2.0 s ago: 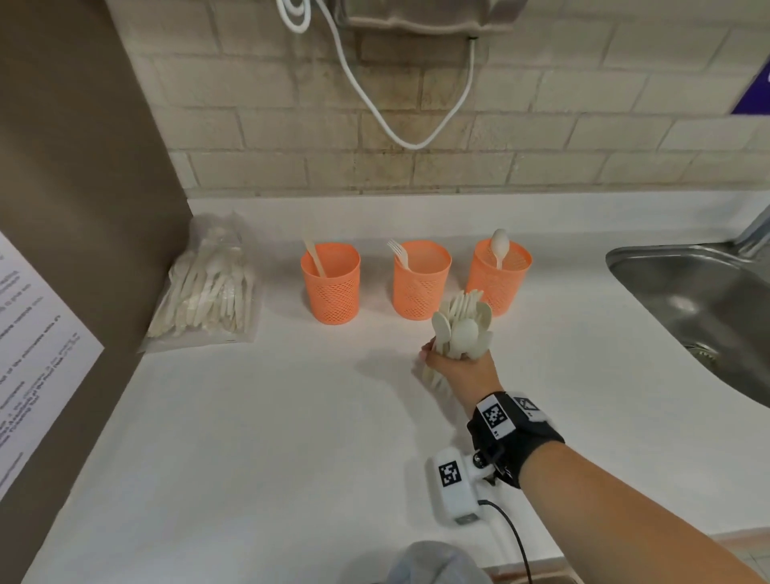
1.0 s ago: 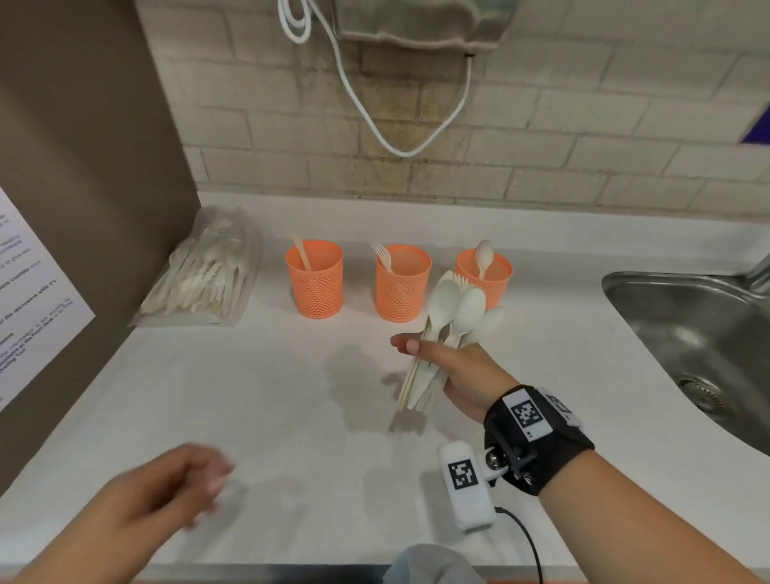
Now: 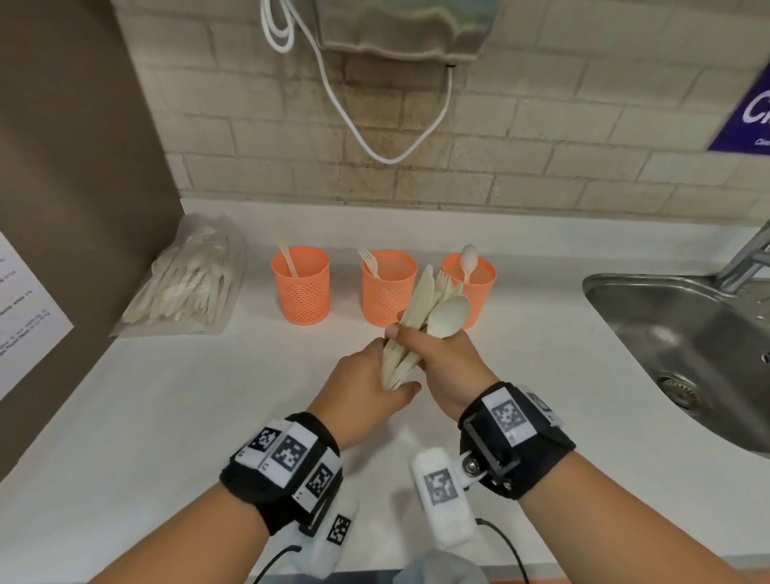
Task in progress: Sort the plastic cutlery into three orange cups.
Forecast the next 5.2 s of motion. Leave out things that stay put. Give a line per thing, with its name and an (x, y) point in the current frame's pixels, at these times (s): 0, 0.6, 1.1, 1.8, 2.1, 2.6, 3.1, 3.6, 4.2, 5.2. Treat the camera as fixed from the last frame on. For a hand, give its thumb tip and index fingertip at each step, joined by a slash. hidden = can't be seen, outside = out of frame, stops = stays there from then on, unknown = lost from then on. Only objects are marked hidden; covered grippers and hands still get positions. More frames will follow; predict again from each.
bunch of white plastic cutlery: (417, 328) (382, 328) (351, 319) (321, 307) (315, 305) (316, 310) (313, 304) (294, 310) (301, 315) (306, 300)
bunch of white plastic knives: hidden hidden hidden (342, 313) (353, 308) (344, 316) (356, 308) (369, 332) (358, 325) (331, 297)
left hand: (418, 380)/(411, 356) (413, 351)/(420, 349) (364, 349)/(375, 325) (335, 325)/(347, 304) (327, 320)/(336, 307) (323, 321)/(341, 312) (324, 334)/(332, 317) (307, 329)/(299, 340) (317, 327)/(324, 339) (321, 329)/(328, 314)
right hand: (387, 331)/(394, 323) (388, 332)/(408, 322) (351, 333)/(361, 331) (333, 315)/(337, 318) (345, 300)/(349, 315) (320, 335)/(325, 338) (345, 319)/(346, 317) (354, 359)/(370, 359) (321, 341)/(330, 348) (293, 319)/(307, 323)

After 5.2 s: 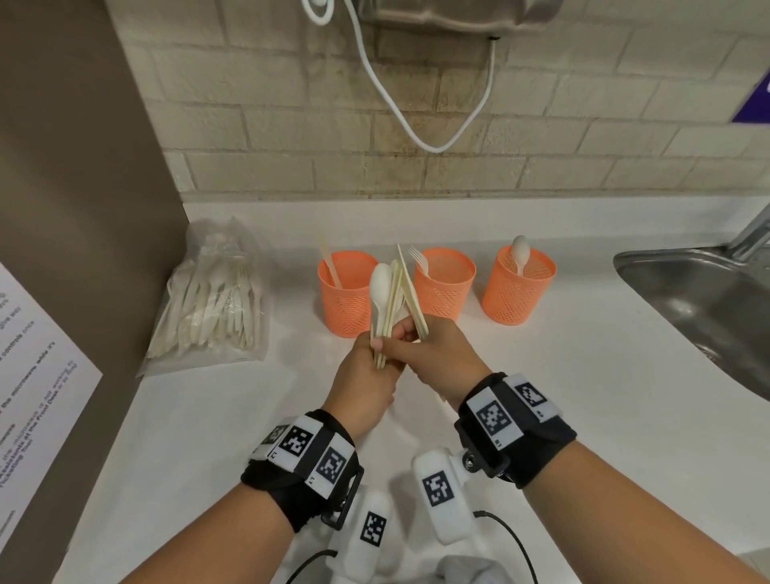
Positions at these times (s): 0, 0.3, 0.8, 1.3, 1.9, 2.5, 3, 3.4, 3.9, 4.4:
bunch of white plastic cutlery: (385, 318) (388, 322) (376, 314) (383, 319) (381, 319) (364, 315) (379, 317) (383, 320) (384, 314) (370, 312)
bunch of white plastic knives: (416, 313) (433, 321) (437, 317) (434, 317) (431, 318) (459, 309) (424, 309) (429, 312) stops
left hand: (406, 349)/(411, 332) (405, 351)/(413, 322) (395, 338)/(394, 316) (403, 331)/(421, 320) (400, 334)/(408, 317) (378, 338)/(385, 329) (398, 344)/(404, 333) (400, 342)/(411, 332) (403, 344)/(406, 319) (384, 331)/(384, 305)
right hand: (375, 342)/(392, 345) (390, 338)/(402, 344) (422, 310)/(418, 321) (396, 327)/(401, 343) (402, 327)/(407, 342) (433, 300)/(422, 317) (378, 321)/(396, 329) (393, 317)/(403, 328) (387, 325)/(391, 333) (392, 320)/(389, 325)

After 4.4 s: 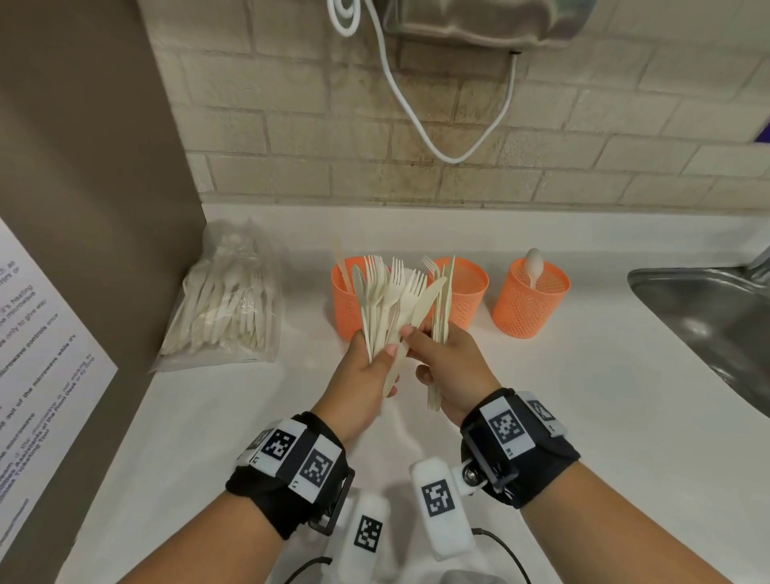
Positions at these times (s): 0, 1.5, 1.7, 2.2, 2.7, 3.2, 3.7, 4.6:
bunch of white plastic cutlery: (383, 319) (308, 308) (324, 307) (382, 315) (370, 330) (359, 331) (359, 329) (375, 331)
bunch of white plastic knives: (440, 328) (361, 263) stops
bunch of white plastic forks: hidden hidden hidden hidden hidden (404, 318) (407, 321) (426, 323)
left hand: (395, 339)/(397, 313) (313, 324)/(325, 318) (330, 329)/(342, 323) (380, 360)/(373, 312) (389, 371)/(397, 376) (371, 339)/(389, 336) (380, 337)/(391, 324) (389, 338)/(399, 321)
right hand: (404, 328)/(401, 333) (366, 253)/(387, 246) (345, 303)/(349, 315) (341, 320)/(353, 298) (345, 332)/(354, 328) (385, 321)/(373, 327) (378, 320)/(376, 332) (398, 325)/(395, 337)

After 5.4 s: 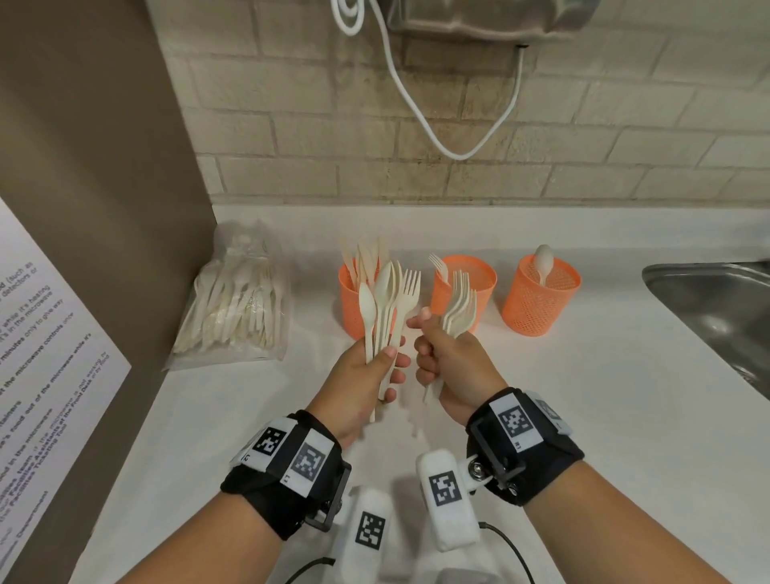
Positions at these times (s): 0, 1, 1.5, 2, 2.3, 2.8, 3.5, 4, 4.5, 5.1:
bunch of white plastic cutlery: (381, 330) (401, 318) (417, 318) (485, 329) (511, 333) (535, 317) (545, 321) (583, 285) (568, 277) (555, 269)
bunch of white plastic forks: (451, 325) (497, 209) (453, 266) stops
left hand: (391, 342)/(405, 338) (412, 333)/(430, 333) (430, 326)/(445, 329) (491, 331)/(510, 342) (512, 336)/(529, 351) (530, 345)/(543, 351) (563, 357)/(565, 346) (559, 368)/(548, 363) unknown
right hand: (419, 312)/(410, 331) (478, 217)/(474, 215) (479, 239)/(511, 213) (490, 317)/(476, 335) (513, 325)/(512, 340) (530, 325)/(516, 342) (531, 317)/(516, 327) (563, 284)/(568, 299) unknown

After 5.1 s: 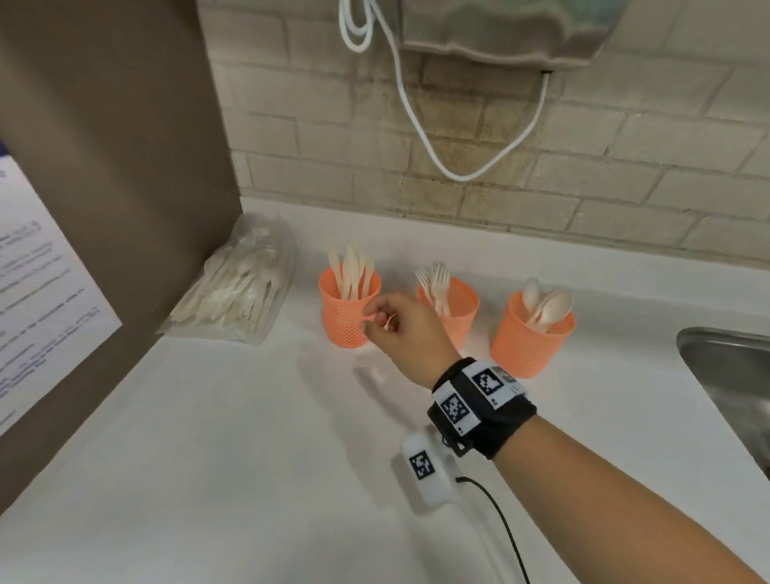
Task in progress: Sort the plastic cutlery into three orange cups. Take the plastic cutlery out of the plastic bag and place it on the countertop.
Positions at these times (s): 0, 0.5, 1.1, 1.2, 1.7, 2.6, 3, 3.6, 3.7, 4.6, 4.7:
clear plastic bag of cutlery: (235, 283) (235, 283) hidden hidden hidden hidden hidden (316, 386) (317, 397) (256, 405) (256, 403)

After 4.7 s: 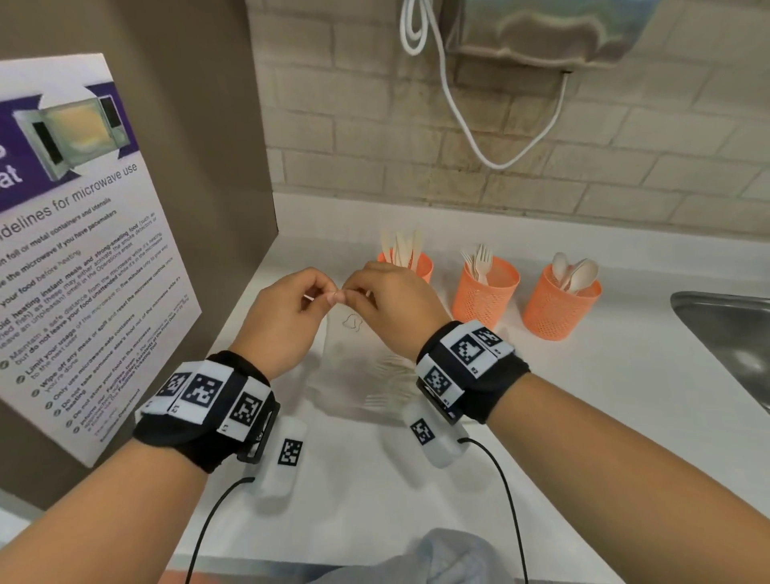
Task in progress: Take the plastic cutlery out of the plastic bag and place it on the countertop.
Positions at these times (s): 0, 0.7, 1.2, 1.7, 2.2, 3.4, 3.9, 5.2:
clear plastic bag of cutlery: (371, 364) (414, 368) (430, 371) (444, 373) (448, 375) (426, 384) (402, 371) (315, 370)
left hand: (335, 292)/(336, 301) (368, 292)/(363, 263) (427, 327)/(421, 331) (429, 325)/(425, 329) (429, 327)/(427, 323) (418, 354)/(423, 325) (411, 410)/(408, 420) (284, 362)/(289, 378)
right hand: (337, 293)/(344, 299) (457, 323)/(458, 331) (499, 332)/(501, 336) (536, 333)/(529, 333) (533, 344)/(519, 330) (473, 328)/(456, 342) (470, 395)/(456, 331) (335, 405)/(340, 389)

